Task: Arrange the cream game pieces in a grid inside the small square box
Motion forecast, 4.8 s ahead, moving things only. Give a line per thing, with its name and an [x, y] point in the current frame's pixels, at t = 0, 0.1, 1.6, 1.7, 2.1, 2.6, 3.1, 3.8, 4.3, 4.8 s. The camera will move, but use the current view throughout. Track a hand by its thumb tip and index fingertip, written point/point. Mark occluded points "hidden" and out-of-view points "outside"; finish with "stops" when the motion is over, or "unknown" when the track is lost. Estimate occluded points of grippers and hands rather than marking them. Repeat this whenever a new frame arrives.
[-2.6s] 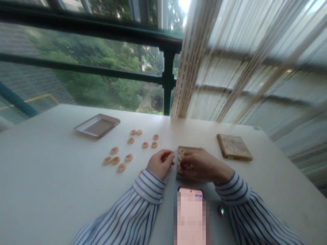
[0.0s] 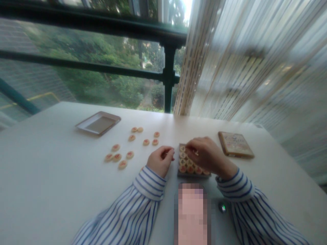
left hand: [174, 151]/[174, 152] [174, 150]/[173, 151] [133, 148]/[133, 145] [127, 147]/[128, 143] [104, 149]/[104, 147] [111, 156]/[109, 151] [113, 160]/[113, 153] [112, 159]/[112, 153] [112, 157]/[109, 147] [117, 157]/[115, 148]
right hand: [188, 151]/[188, 153] [189, 148]/[189, 150] [174, 148]/[172, 150] [172, 147]/[170, 150] [155, 147]/[154, 150] [138, 150]/[135, 152] [132, 154]/[130, 155] [133, 153]/[131, 154] [135, 152]/[132, 152] [141, 150]/[137, 150]

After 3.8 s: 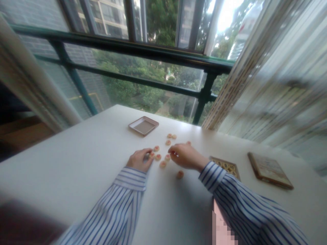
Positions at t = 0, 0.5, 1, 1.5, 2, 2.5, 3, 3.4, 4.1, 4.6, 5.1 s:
round cream game piece with red marking: [152, 154] [154, 152] [160, 153] [174, 154] [186, 154] [196, 156] [206, 156] [212, 157] [212, 159] stops
left hand: [153, 156]/[153, 151] [156, 154]/[154, 146] [162, 155]/[161, 147] [174, 156]/[174, 147] [186, 157]/[187, 149] [195, 158]/[196, 149] [205, 159]/[206, 150] [211, 160]/[211, 150] [214, 164]/[207, 152] [215, 166]/[209, 159] [212, 162]/[208, 159]
right hand: [174, 155]/[170, 155] [177, 154]/[172, 153] [184, 154]/[178, 153] [194, 154]/[189, 153] [205, 155]/[199, 153] [213, 154]/[207, 151] [217, 156]/[210, 153] [219, 158]/[213, 154] [219, 162]/[213, 159] [217, 163]/[212, 162] [217, 165]/[212, 162]

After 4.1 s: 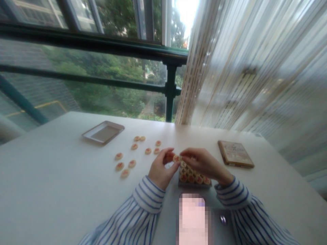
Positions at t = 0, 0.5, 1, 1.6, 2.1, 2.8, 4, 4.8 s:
round cream game piece with red marking: [177, 159] [177, 159] [178, 160] [179, 161] [180, 163] [184, 169] stops
left hand: [180, 162]/[174, 151] [181, 164]/[177, 157] [179, 161]/[176, 158] [178, 159]/[178, 158] [179, 160]/[179, 160] [176, 159]/[175, 158] stops
right hand: [184, 159]/[179, 158] [182, 161]/[178, 161] [182, 163]/[178, 161] [181, 165]/[178, 163] [182, 167]/[180, 165] [188, 170]/[187, 170] [187, 171]/[188, 173] [187, 171]/[188, 174]

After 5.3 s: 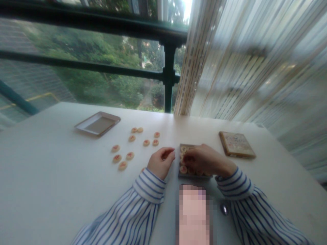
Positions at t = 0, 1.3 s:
left hand: [175, 153]/[174, 151] [180, 160]/[180, 153]
right hand: [187, 163]/[188, 165] [205, 146]/[201, 147]

